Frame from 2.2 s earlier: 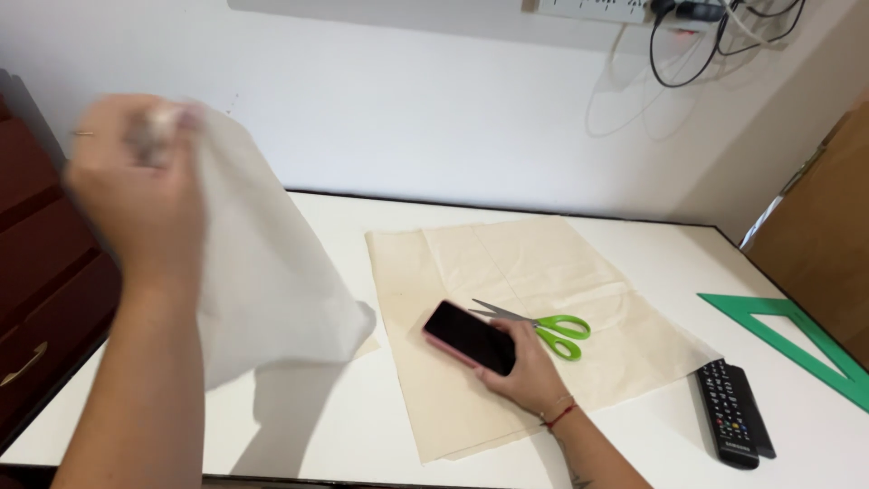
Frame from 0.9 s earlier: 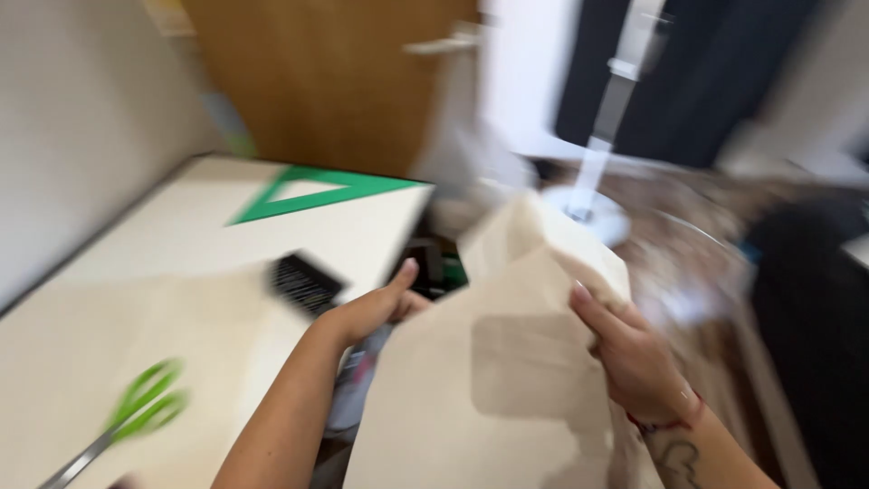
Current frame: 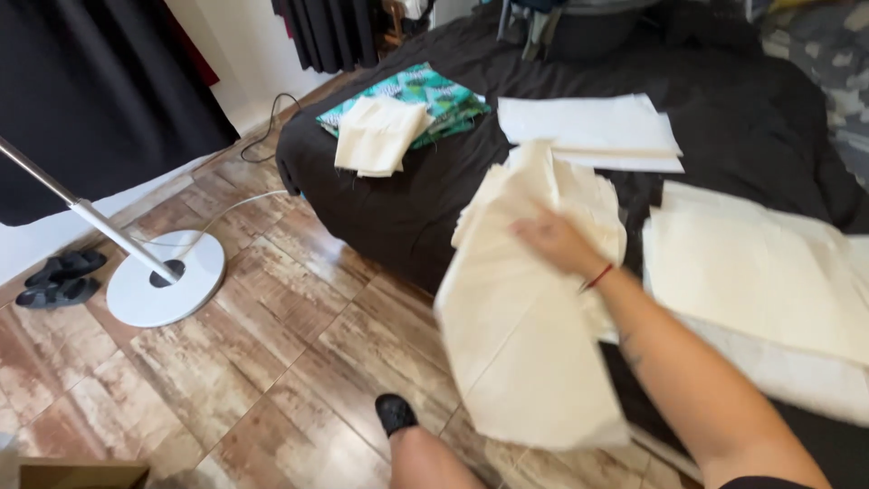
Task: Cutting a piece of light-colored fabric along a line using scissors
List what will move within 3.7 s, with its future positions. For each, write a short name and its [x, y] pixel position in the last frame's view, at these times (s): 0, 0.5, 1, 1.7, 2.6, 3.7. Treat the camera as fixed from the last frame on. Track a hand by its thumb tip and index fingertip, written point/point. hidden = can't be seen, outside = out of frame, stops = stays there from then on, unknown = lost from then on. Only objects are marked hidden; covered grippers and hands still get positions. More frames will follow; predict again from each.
loose cream fabric piece: [523, 319] [546, 251] hidden hidden hidden hidden
right hand: [519, 228]/[525, 224] [548, 258]/[569, 233] [246, 399]/[239, 402] outside unknown

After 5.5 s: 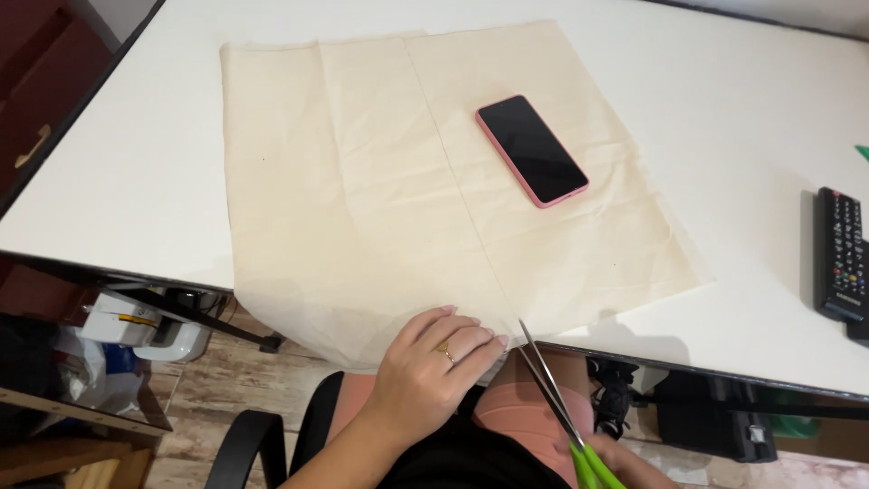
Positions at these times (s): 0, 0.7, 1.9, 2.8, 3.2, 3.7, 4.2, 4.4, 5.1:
cream fabric sheet with drawn line: [441, 190] [472, 183] [476, 182] [492, 178] [499, 179] [494, 174] [481, 172] [481, 170] [493, 171]
green-handled scissors: [576, 441] [564, 375] [549, 397] [550, 401] [560, 388] [580, 330] [547, 337] [548, 335] [591, 262]
left hand: [487, 337]/[499, 342] [485, 344]/[501, 346] [481, 348]/[500, 348] [488, 350]/[511, 344] [489, 360]/[515, 349] [492, 363]/[517, 350] [489, 362]/[514, 350] stops
right hand: [588, 468]/[553, 434] [557, 441]/[521, 392] [538, 457]/[520, 415] [531, 453]/[520, 404] [537, 441]/[520, 399] [525, 391]/[502, 367] [519, 392]/[508, 365] [519, 395]/[508, 365] [515, 336]/[502, 340]

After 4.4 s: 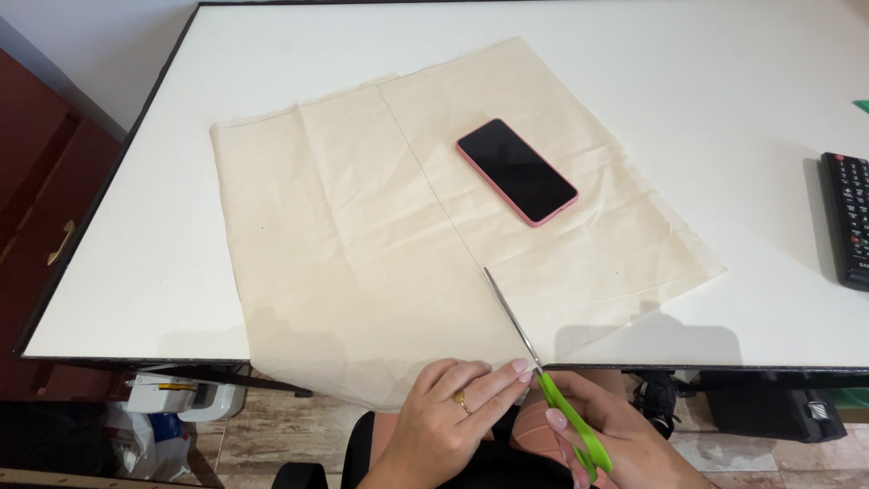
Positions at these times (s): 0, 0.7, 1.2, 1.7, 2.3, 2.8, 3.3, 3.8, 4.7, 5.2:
green-handled scissors: [540, 372] [524, 325] [521, 326] [517, 324] [507, 308] [507, 311] [497, 290] [497, 295] [480, 261] [479, 263]
left hand: [503, 392]/[526, 376] [500, 395]/[528, 376] [494, 395]/[522, 378] [496, 400]/[518, 376] [479, 384]/[492, 387] [466, 382]/[478, 364] [476, 385]/[484, 377] [470, 381]/[478, 377] [468, 385]/[477, 380] [464, 386]/[480, 376]
right hand: [544, 415]/[530, 384] [527, 359]/[516, 363] [521, 360]/[512, 365] [516, 357]/[500, 362] [505, 339]/[487, 335] [508, 337]/[484, 331] [494, 306]/[487, 319] [493, 321]/[479, 325] [476, 275]/[469, 293] [472, 279]/[464, 288]

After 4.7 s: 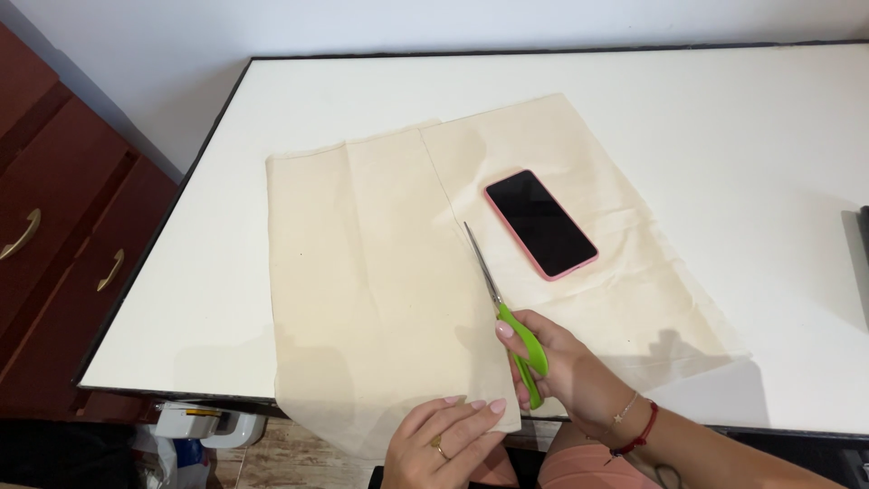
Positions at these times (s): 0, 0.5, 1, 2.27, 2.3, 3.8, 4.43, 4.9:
smartphone in pink case: [540, 224] [540, 224] [540, 224] [540, 224] [540, 224] [518, 233] [497, 215] [494, 210]
green-handled scissors: [502, 308] [501, 310] [493, 286] [590, 378] [599, 377] [525, 211] [507, 204] [508, 190]
left hand: [489, 438]/[498, 433] [485, 439]/[501, 428] [493, 447]/[503, 444] [473, 429]/[485, 406] [459, 413]/[475, 391] [469, 389]/[460, 341] [484, 382]/[495, 336] [491, 387]/[516, 353]
right hand: [498, 323]/[491, 340] [494, 327]/[486, 334] [487, 296]/[488, 324] [611, 435]/[565, 395] [624, 431]/[580, 387] [534, 258]/[532, 197] [507, 242]/[511, 187] [509, 228]/[519, 172]

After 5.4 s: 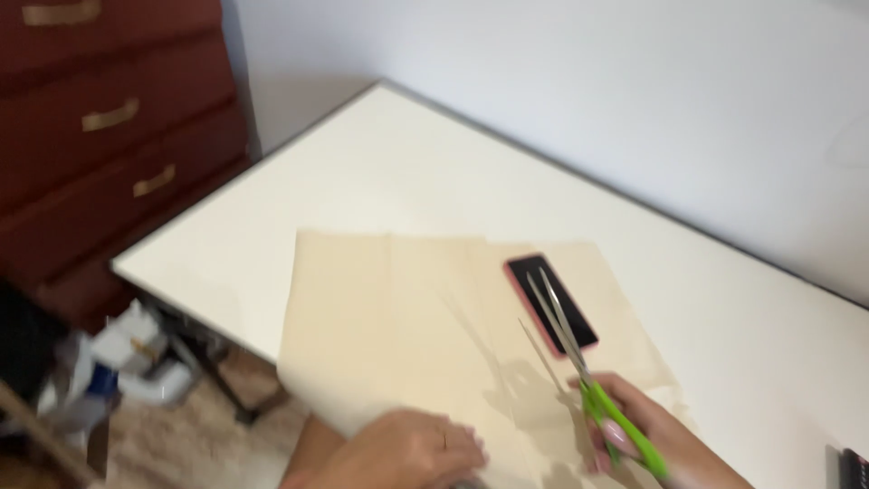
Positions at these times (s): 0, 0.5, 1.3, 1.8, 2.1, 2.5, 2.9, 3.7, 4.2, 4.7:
cream fabric sheet with drawn line: [482, 353] [495, 375] [482, 375] [480, 372] [481, 370] [484, 370] [484, 372] [480, 373] stops
green-handled scissors: [588, 383] outside [522, 414] [517, 418] [517, 416] [515, 416] [514, 405] [503, 384] [500, 369] [496, 356]
left hand: [467, 472]/[486, 458] [467, 464]/[476, 466] [462, 471]/[472, 468] [451, 466]/[464, 465] [449, 468]/[462, 466] [448, 470]/[465, 464] [448, 473]/[463, 466] stops
right hand: [597, 419]/[568, 390] outside [520, 432]/[488, 434] [513, 442]/[505, 438] [510, 439]/[488, 437] [508, 441]/[483, 434] [508, 427]/[490, 429] [496, 401]/[476, 402] [494, 383]/[493, 407] [490, 366]/[511, 401]

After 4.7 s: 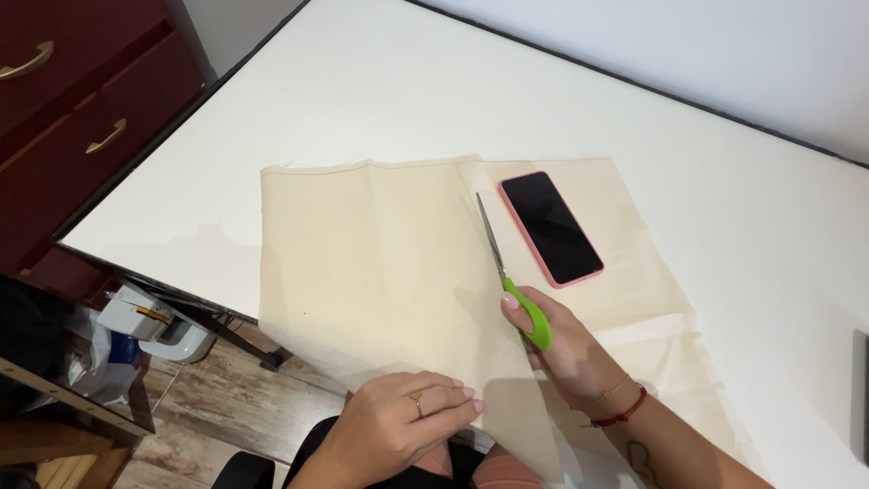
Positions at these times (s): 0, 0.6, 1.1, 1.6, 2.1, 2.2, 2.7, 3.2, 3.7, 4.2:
cream fabric sheet with drawn line: [489, 306] [489, 304] [487, 307] [488, 308] [501, 294] [502, 289] [496, 279] [488, 285] [489, 285] [495, 277]
green-handled scissors: [506, 281] [503, 261] [498, 243] [497, 244] [502, 244] [505, 238] [495, 210] [490, 214] [492, 214] [485, 187]
left hand: [463, 408]/[477, 405] [464, 415]/[479, 410] [463, 411]/[475, 411] [469, 417]/[478, 411] [480, 153]/[463, 147] [476, 156]/[457, 156] [453, 157]/[432, 162] [435, 164]/[423, 168] [434, 163]/[422, 168] [450, 162]/[439, 167]
right hand: [501, 293]/[527, 327] [497, 272]/[513, 303] [491, 253]/[524, 286] [488, 260]/[488, 280] [498, 260]/[488, 266] [499, 254]/[485, 263] [491, 220]/[495, 249] [492, 227]/[480, 236] [488, 229]/[479, 230] [488, 200]/[475, 211]

